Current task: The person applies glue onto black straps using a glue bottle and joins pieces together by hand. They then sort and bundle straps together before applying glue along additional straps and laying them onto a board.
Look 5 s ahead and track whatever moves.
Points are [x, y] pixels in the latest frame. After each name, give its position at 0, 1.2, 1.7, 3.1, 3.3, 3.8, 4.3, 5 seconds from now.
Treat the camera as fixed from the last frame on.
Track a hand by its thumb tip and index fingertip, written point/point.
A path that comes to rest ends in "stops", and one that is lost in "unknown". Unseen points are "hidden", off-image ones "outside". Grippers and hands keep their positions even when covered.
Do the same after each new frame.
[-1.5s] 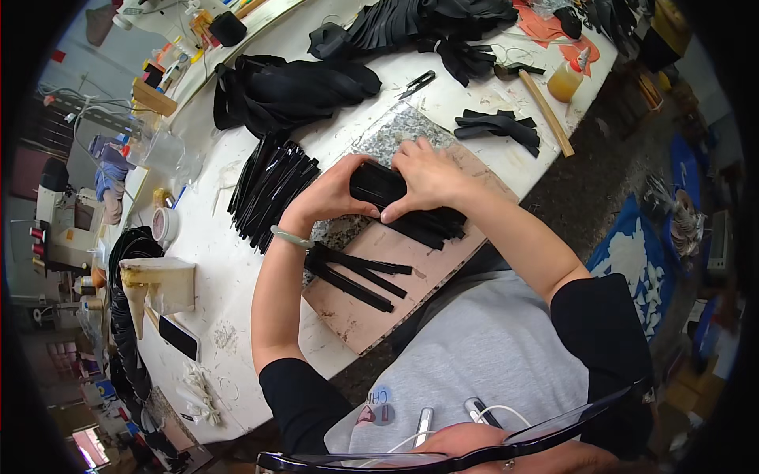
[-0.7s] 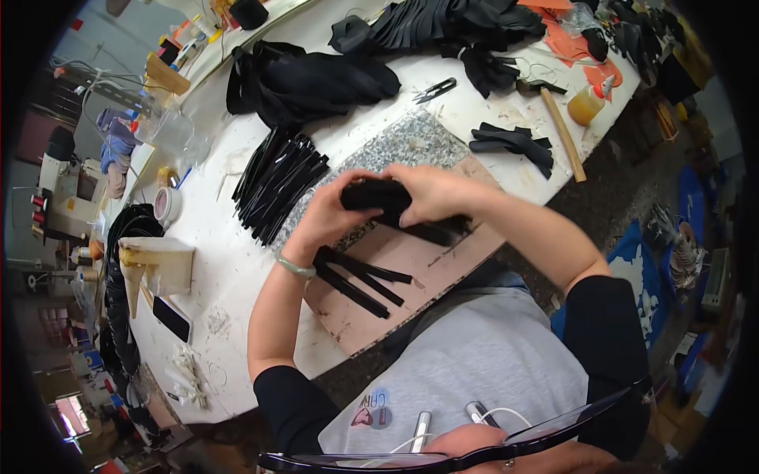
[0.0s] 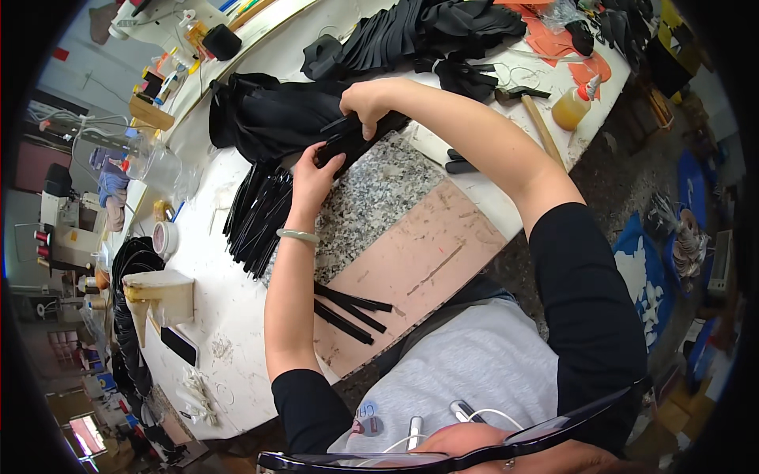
glue bottle with red cap: [572, 109] [603, 116] [533, 242] [498, 198] [518, 197] [522, 187] [496, 217] [453, 269]
small bunch of glossy black straps: [349, 313] [342, 299] [373, 237] [371, 249] stops
glossy black strap: hidden hidden hidden hidden [357, 238] [418, 262] [412, 271] [410, 275]
left hand: [344, 159]/[327, 143] [328, 318]/[319, 293] [380, 257]/[360, 239] [341, 297]/[338, 285] [344, 300]/[341, 288] [396, 308]/[390, 298] [385, 318]/[379, 310] [383, 314]/[379, 307]
right hand: [374, 140]/[353, 118] [593, 122]/[595, 106] [541, 262]/[519, 197] [530, 184]/[499, 161] [546, 193]/[520, 152] [551, 188]/[537, 141] [525, 206]/[506, 160] [485, 263]/[472, 200]

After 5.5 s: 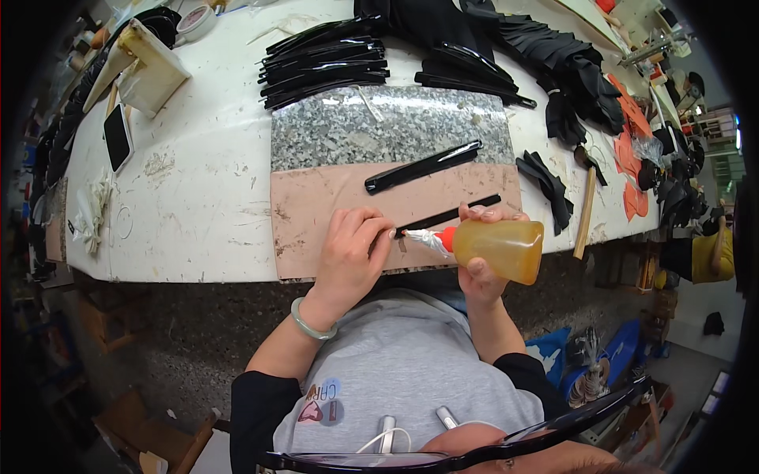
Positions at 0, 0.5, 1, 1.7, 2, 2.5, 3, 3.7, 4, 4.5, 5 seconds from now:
glue bottle with red cap: [496, 249] [493, 251] [503, 254] [531, 261] [501, 271] [537, 262] [551, 254] [501, 273] [542, 259] [580, 238] [566, 233]
right hand: [470, 270]/[513, 216] [463, 270]/[512, 219] [466, 268]/[518, 223] [498, 278]/[555, 241] [463, 297]/[517, 251] [503, 274]/[557, 244] [525, 259]/[571, 238] [462, 294]/[516, 254] [507, 268]/[558, 242] [596, 252]/[583, 218] [588, 251]/[568, 210]

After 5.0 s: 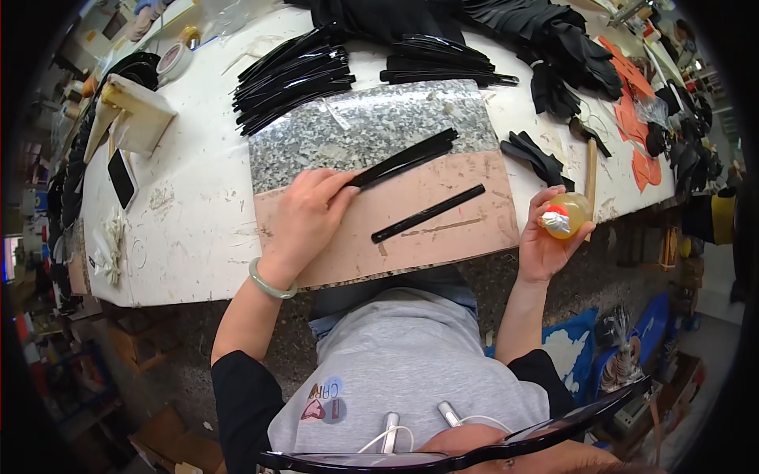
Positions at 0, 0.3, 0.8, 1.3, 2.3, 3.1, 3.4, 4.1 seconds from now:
glue bottle with red cap: [565, 216] [579, 228] [571, 277] [515, 291] [554, 279] [582, 269] [558, 276] [514, 291]
glossy black strap: hidden [405, 155] [472, 239] stops
left hand: [351, 193]/[351, 178] [350, 185]/[352, 175] [419, 274]/[430, 261] [411, 270]/[416, 260] stops
right hand: [591, 234]/[565, 191] [603, 249]/[578, 202] [565, 309]/[579, 240] [482, 319]/[528, 261] [521, 295]/[569, 256] [555, 275]/[594, 250] [527, 291]/[571, 256] [479, 316]/[525, 267]

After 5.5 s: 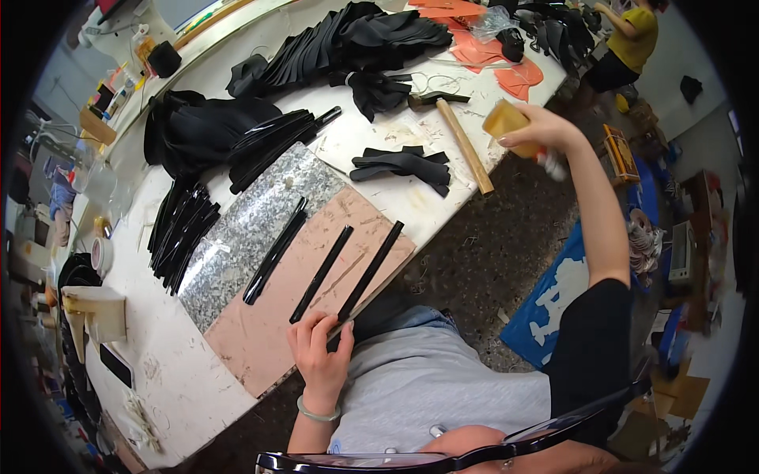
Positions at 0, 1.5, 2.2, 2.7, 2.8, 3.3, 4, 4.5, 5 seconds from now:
glue bottle with red cap: [517, 132] [487, 109] stops
glossy black strap: [370, 273] [327, 266] [327, 266] [327, 266] [327, 266] [327, 266] [322, 291] [397, 174] [314, 306]
matte black strip: hidden hidden [416, 138] [358, 277] [345, 284] [346, 301] stops
matte black strip: hidden hidden [417, 117] [380, 214] [376, 216] [353, 331] [382, 397] [333, 280] [318, 302]
left hand: [342, 328]/[335, 321] [277, 302]/[265, 291] [425, 143]/[408, 120] [349, 295]/[336, 287] [336, 308]/[322, 300] [337, 355]/[331, 339] [361, 432]/[365, 417] [312, 313]/[308, 302] [273, 335]/[268, 329]
right hand: [504, 138]/[503, 125] [391, 162]/[394, 151] [429, 124]/[424, 116] [387, 218]/[383, 213] [382, 225]/[376, 219] [356, 333]/[346, 325] [331, 282]/[323, 275] [390, 180]/[380, 172] [318, 305]/[320, 296]

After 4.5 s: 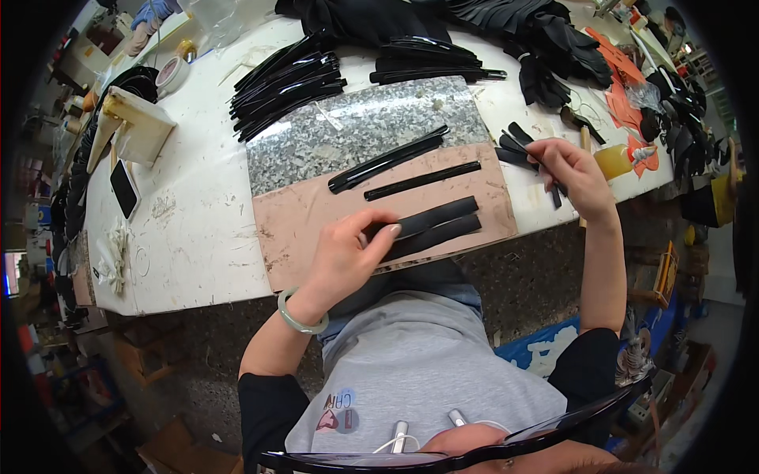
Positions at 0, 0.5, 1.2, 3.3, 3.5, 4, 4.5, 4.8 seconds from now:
glossy black strap: [423, 180] [423, 180] [423, 180] [421, 187] [425, 182] [434, 232] [416, 250] [416, 251]
glossy black strap: [540, 164] [398, 233] [394, 235] [425, 229] [415, 218] [378, 178] stops
matte black strip: [427, 218] [396, 230] [396, 230] [425, 229] [416, 219] [380, 183] stops
left hand: [400, 239]/[400, 226] [337, 238]/[336, 230] [340, 241]/[341, 232] [376, 247]/[378, 234] [370, 245]/[374, 234] [354, 241]/[353, 227] [360, 258]/[360, 250] [358, 258]/[360, 250]
right hand: [536, 165]/[529, 153] [409, 234]/[411, 226] [393, 233]/[401, 232] [437, 189]/[439, 175] [447, 186]/[449, 172] [474, 234]/[466, 217] [436, 252]/[440, 247] [433, 251]/[440, 246]

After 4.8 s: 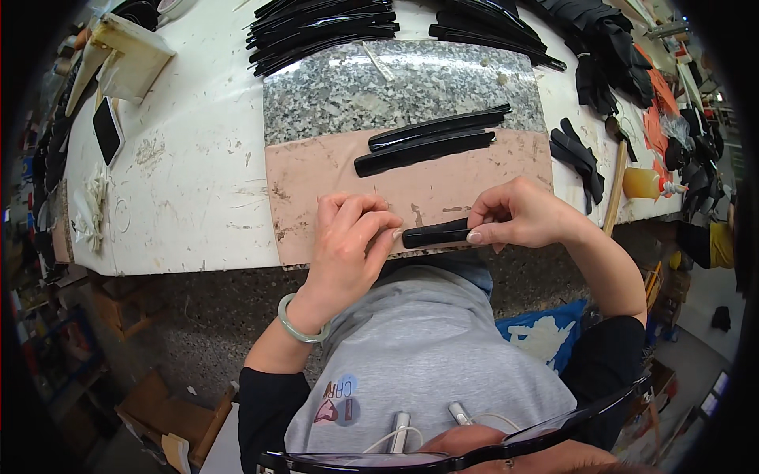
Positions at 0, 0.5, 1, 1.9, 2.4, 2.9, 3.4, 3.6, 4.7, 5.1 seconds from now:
small bunch of glossy black straps: [439, 126] [439, 126] [439, 126] [439, 126] [427, 141] [427, 154] [460, 116] [450, 110] [443, 107] [436, 132]
glossy black strap: [454, 236] [451, 232] [480, 225] [475, 237] hidden hidden hidden hidden hidden hidden
left hand: [388, 234]/[393, 226] [401, 236]/[403, 224] [408, 253]/[442, 239] [443, 245]/[449, 230] [410, 166]/[405, 121] [417, 176]/[410, 146] [440, 131]/[433, 113] [434, 123]/[431, 103] [414, 116]/[419, 95] [410, 127]/[410, 126]
right hand: [474, 240]/[479, 234] [473, 237]/[478, 233] [517, 218]/[522, 218] [484, 240]/[490, 218] [452, 153]/[446, 116] [453, 173]/[448, 142] [485, 137]/[476, 110] [461, 120]/[457, 102] [471, 86]/[473, 72] [470, 108]/[471, 97]

